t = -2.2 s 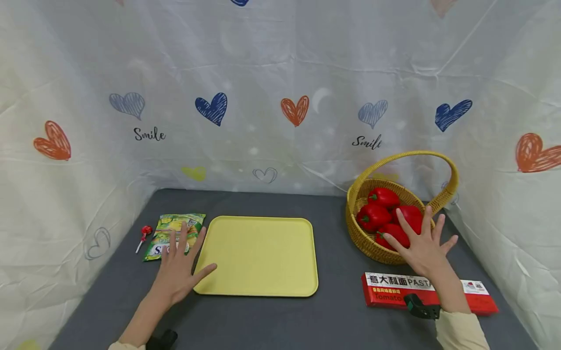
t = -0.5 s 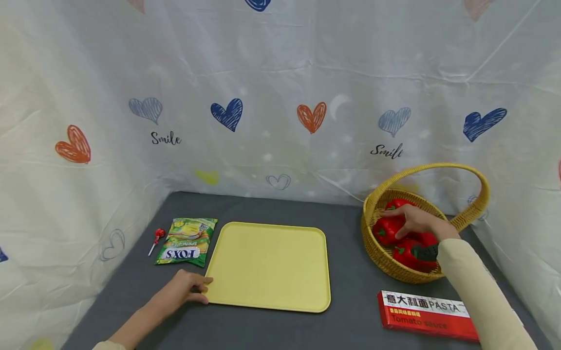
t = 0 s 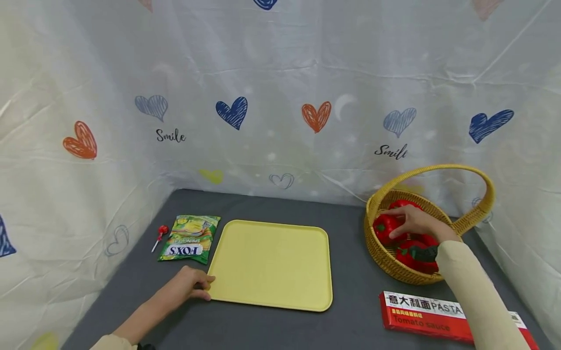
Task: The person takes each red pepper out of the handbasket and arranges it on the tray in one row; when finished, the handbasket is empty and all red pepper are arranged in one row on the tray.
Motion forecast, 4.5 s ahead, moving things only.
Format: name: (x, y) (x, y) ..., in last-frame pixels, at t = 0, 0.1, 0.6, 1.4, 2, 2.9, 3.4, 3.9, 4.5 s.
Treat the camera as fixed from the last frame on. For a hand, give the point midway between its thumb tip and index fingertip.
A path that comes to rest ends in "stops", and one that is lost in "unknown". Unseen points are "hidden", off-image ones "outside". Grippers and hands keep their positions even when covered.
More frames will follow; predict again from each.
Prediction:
red bell pepper: (388, 229) (388, 229) (388, 225) (394, 220) (402, 224) (331, 241) (309, 236) (283, 231) (254, 223)
right hand: (383, 224) (385, 222) (388, 218) (399, 212) (407, 218) (337, 235) (312, 232) (285, 226) (258, 218)

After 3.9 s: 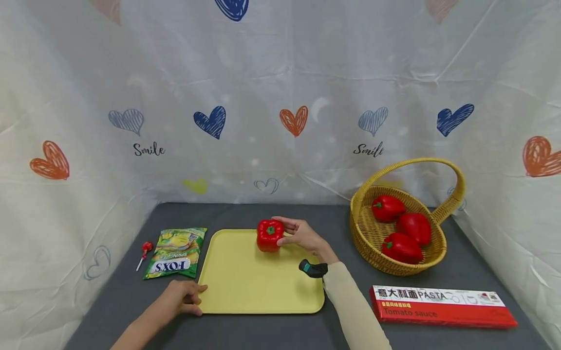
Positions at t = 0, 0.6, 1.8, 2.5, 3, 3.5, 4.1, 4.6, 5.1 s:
red bell pepper: (270, 235) (241, 230) (223, 229) stops
right hand: (272, 230) (244, 225) (224, 222) (227, 222) (259, 218) (335, 229) (390, 215) (385, 201) (380, 204)

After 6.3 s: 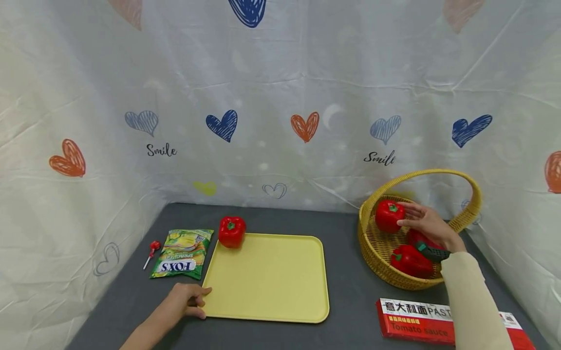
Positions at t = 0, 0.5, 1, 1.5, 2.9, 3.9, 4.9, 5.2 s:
red bell pepper: (390, 217) (389, 225) (391, 240) (356, 241) (283, 233) (258, 233) stops
right hand: (397, 212) (396, 221) (398, 235) (364, 237) (288, 230) (262, 229) (281, 227) (327, 235)

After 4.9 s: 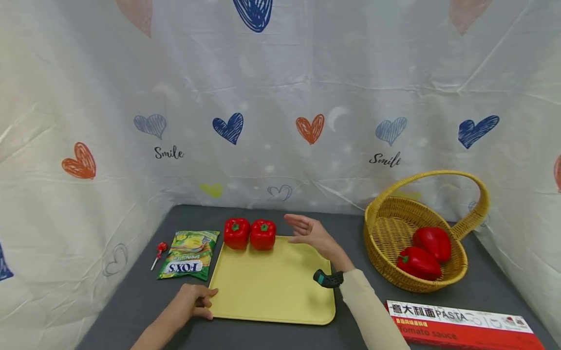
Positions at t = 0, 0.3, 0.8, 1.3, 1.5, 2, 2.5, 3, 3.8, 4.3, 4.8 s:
red bell pepper: (419, 263) (419, 263) (419, 263) (418, 263) (417, 263) (406, 249) (398, 244) (403, 237) (386, 245) (347, 242) (315, 239)
right hand: (286, 228) (332, 236) (407, 249) (411, 258) (409, 260) (409, 243) (403, 238) (408, 234) (391, 238) (353, 235) (320, 235)

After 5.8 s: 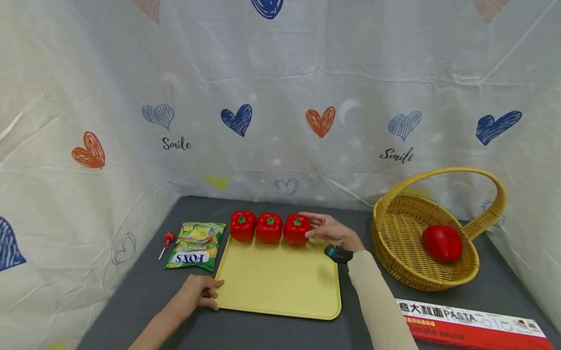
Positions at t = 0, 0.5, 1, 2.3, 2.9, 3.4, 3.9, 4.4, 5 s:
red bell pepper: (442, 243) (442, 243) (442, 243) (442, 244) (441, 243) (421, 248) (414, 250) (409, 238) (411, 239)
right hand: (301, 225) (300, 225) (301, 225) (442, 228) (453, 225) (425, 234) (418, 238) (414, 230) (411, 234)

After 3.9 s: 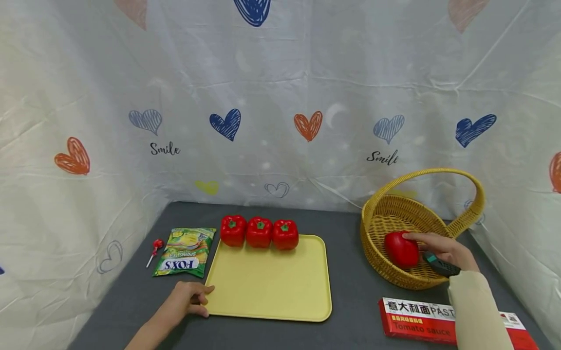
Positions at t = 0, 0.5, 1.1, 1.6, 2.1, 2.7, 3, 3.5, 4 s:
red bell pepper: (401, 249) (396, 238) (398, 238) (406, 241) (380, 244) (328, 239) (320, 236) (314, 235) (313, 235)
right hand: (405, 238) (401, 230) (398, 233) (409, 239) (383, 239) (329, 235) (321, 232) (314, 231) (313, 232)

